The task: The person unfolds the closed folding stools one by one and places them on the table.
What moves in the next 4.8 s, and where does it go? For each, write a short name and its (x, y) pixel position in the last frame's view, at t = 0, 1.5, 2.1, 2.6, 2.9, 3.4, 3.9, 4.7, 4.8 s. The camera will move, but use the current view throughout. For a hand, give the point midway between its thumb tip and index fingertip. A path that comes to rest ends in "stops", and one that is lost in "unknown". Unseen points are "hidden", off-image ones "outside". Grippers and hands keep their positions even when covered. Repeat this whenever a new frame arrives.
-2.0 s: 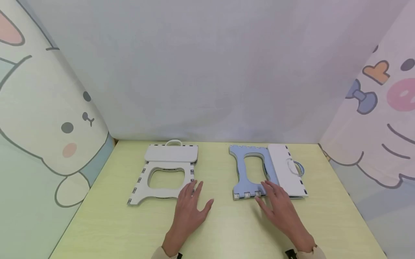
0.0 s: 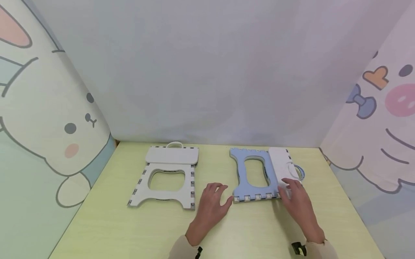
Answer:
left hand: (231, 195) (246, 195) (250, 195) (254, 193) (256, 192) (260, 192) (262, 192) (267, 193) (267, 194)
right hand: (284, 187) (294, 182) (298, 178) (301, 177) (303, 176) (304, 174) (307, 174) stops

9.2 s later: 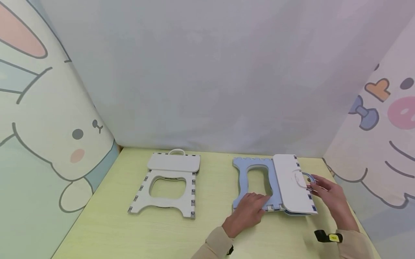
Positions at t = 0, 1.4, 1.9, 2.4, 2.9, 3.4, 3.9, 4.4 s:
blue and white folding stool: (275, 183) (277, 182) (278, 182) (279, 181) (281, 181) stops
right hand: (315, 181) (321, 179) (322, 177) (324, 176) (325, 176) (326, 176) (328, 174) (329, 172)

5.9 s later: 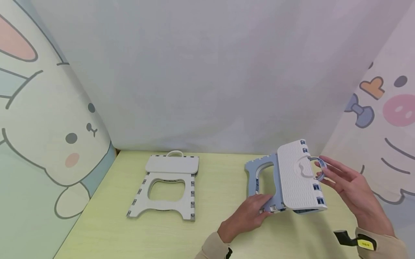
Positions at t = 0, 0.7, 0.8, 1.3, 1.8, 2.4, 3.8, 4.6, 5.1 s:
right hand: (328, 166) (329, 165) (329, 165) (328, 164) (329, 164) (326, 161) (321, 158) (319, 158) (316, 156)

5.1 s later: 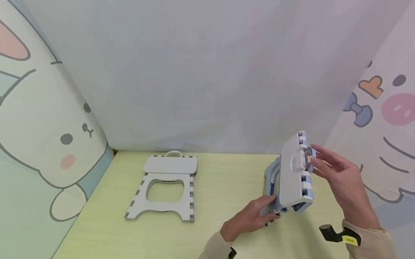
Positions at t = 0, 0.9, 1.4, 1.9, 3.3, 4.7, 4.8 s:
right hand: (317, 156) (315, 155) (313, 155) (312, 156) (309, 172) (304, 187) (303, 189)

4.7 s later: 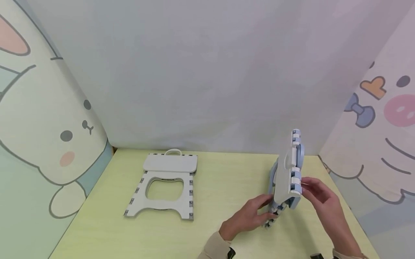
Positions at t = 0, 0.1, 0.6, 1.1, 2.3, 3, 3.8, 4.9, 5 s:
right hand: (304, 187) (303, 189) (301, 194) (297, 197) (290, 200) (287, 203) (284, 208) stops

